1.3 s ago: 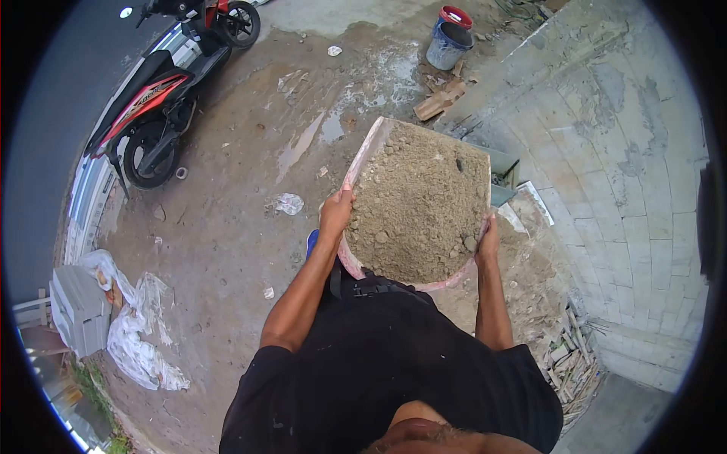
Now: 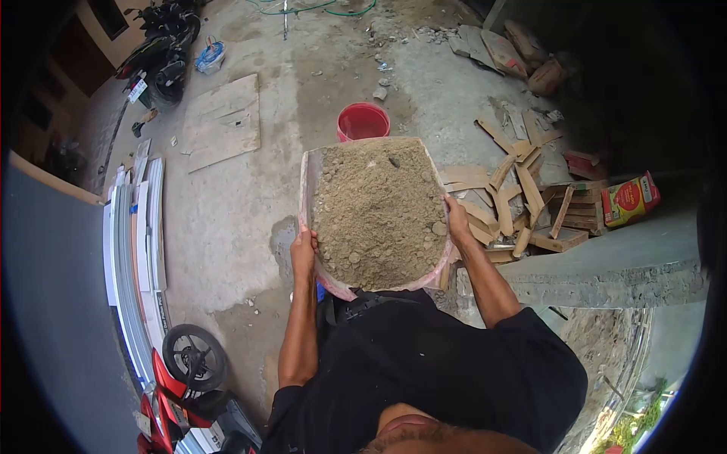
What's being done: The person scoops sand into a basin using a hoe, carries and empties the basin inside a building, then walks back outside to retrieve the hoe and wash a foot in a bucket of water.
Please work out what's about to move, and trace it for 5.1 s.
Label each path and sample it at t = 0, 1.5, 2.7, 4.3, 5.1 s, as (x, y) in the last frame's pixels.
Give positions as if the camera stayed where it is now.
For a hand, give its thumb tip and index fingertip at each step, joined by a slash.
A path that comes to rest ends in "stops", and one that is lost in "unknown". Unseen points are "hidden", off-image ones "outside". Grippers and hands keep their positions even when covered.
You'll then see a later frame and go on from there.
pink plastic basin: (377, 218) outside outside outside outside
left hand: (303, 225)/(315, 235) outside outside outside outside
right hand: (447, 194)/(438, 201) outside outside outside outside

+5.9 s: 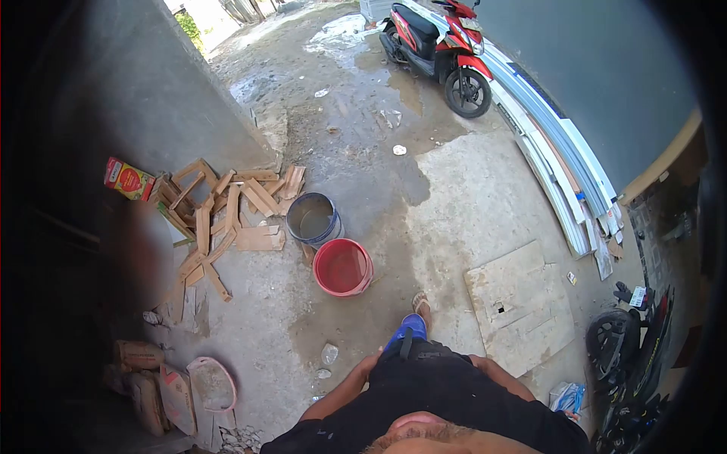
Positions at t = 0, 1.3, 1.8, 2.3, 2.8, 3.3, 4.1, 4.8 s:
hoe with wooden handle: hidden hidden hidden (176, 115) (176, 115) (176, 115) (176, 115) (166, 94)
left hand: (384, 347)/(388, 360) (316, 98)/(316, 105) (288, 90)/(289, 91) (256, 84)/(258, 88) (242, 62)/(244, 67) (226, 68)/(227, 72) (196, 86)/(198, 88) (194, 82)/(196, 82)
right hand: (455, 373)/(450, 367) (353, 80)/(358, 84) (329, 63)/(332, 63) (269, 52)/(270, 53) (272, 40)/(275, 44) (246, 46)/(248, 50) (210, 65)/(213, 66) (166, 85)/(168, 85)

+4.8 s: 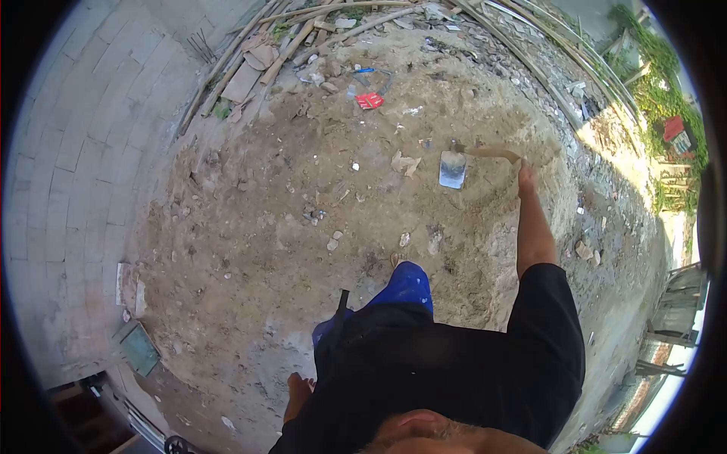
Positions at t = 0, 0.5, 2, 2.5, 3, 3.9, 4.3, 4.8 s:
hoe with wooden handle: (470, 157) (440, 164) (223, 433) (220, 444) (207, 432) (147, 417) (129, 406) (111, 389)
left hand: (292, 359)/(294, 361) (352, 394)/(355, 394) (331, 447)/(339, 442) outside outside (171, 449)/(175, 449) (134, 426)/(136, 425) (132, 422)/(134, 422)
right hand: (521, 163)/(530, 169) (454, 154)/(454, 157) (234, 427)/(234, 426) (217, 439)/(217, 438) (211, 438)/(209, 431) (149, 424)/(149, 423) (129, 409)/(127, 407) (111, 392)/(110, 391)

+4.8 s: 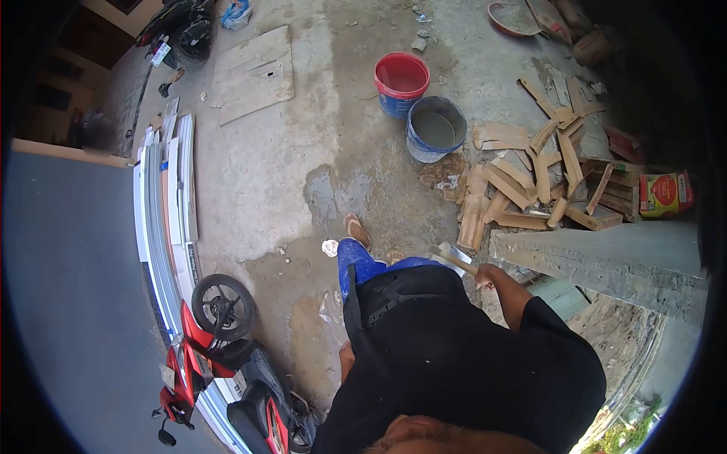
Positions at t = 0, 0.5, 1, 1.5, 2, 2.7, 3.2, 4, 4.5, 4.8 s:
hoe with wooden handle: (452, 259) (386, 148) (355, 98) (350, 74) (337, 40) hidden hidden hidden hidden (330, 47)
left hand: (348, 329)/(350, 327) (243, 164)/(243, 166) (253, 88)/(253, 92) (269, 48)/(270, 54) outside outside outside outside outside/(309, 3) (320, 7)/(322, 9)
right hand: (478, 287)/(485, 286) (403, 182)/(411, 187) (351, 119)/(353, 122) (331, 84)/(331, 90) (313, 42)/(310, 47) outside outside outside outside (304, 46)/(299, 48)

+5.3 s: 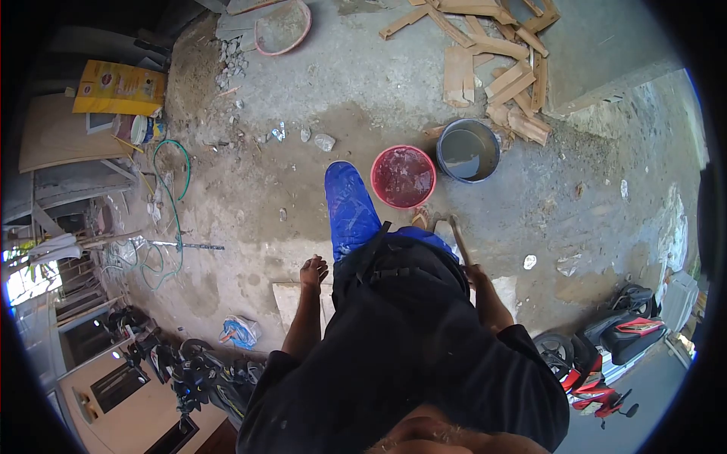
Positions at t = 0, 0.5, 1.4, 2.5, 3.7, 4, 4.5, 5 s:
left hand: (317, 256)/(323, 259) (349, 265)/(349, 266) (354, 268)/(357, 270) (350, 275)/(355, 273) unknown
right hand: (460, 265)/(463, 271) (467, 255)/(471, 260) (481, 253)/(489, 257) (480, 252)/(487, 256) (484, 252)/(492, 257) (483, 254)/(490, 257) (482, 254)/(489, 258) (471, 259)/(477, 262)

